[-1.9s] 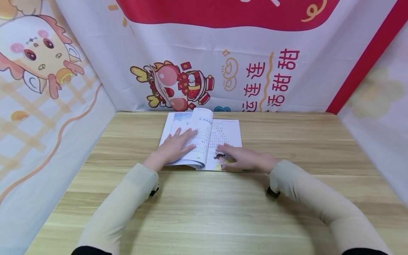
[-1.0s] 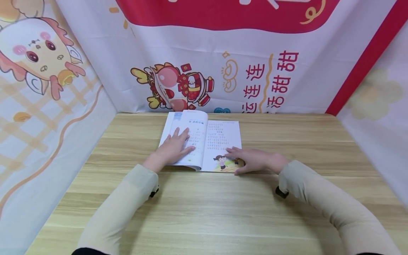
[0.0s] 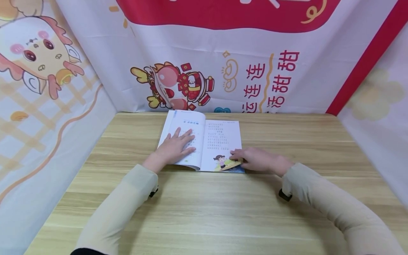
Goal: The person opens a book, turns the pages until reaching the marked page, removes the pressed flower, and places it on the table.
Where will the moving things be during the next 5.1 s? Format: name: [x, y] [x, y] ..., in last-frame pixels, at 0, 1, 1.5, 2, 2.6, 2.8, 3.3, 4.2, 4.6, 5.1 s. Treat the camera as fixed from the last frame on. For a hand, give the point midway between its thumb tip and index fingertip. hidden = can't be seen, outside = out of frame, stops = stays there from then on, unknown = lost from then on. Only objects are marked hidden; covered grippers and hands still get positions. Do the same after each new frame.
right hand: [230, 161] [230, 150] [227, 143] [228, 126] [210, 134] [206, 137] [199, 138] [193, 139] [195, 137] [203, 135]

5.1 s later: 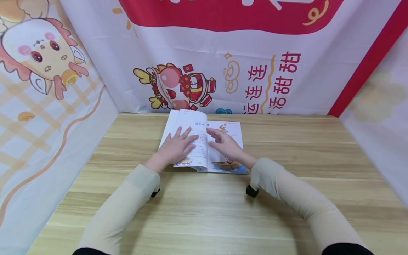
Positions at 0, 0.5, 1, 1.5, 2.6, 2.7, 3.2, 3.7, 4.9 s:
pressed orange flower with thin stem: [224, 130] [224, 130] [224, 134] [224, 134] [223, 134] [223, 134] [227, 134] [231, 132] [254, 128]
right hand: [204, 135] [218, 133] [228, 139] [228, 142] [228, 144] [229, 144] [227, 144] [233, 141] [253, 140]

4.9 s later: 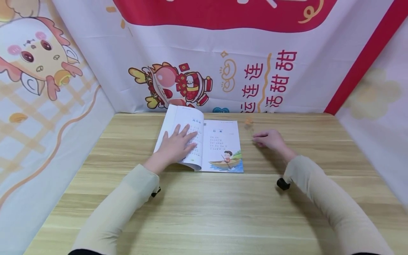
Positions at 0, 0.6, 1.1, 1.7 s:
illustrated paperback textbook: [203, 143] [204, 142] [205, 141] [216, 143]
pressed orange flower with thin stem: [251, 127] [257, 128] [261, 128] [262, 129]
left hand: [194, 139] [197, 138] [197, 136] [210, 141]
right hand: [250, 138] [256, 138] stops

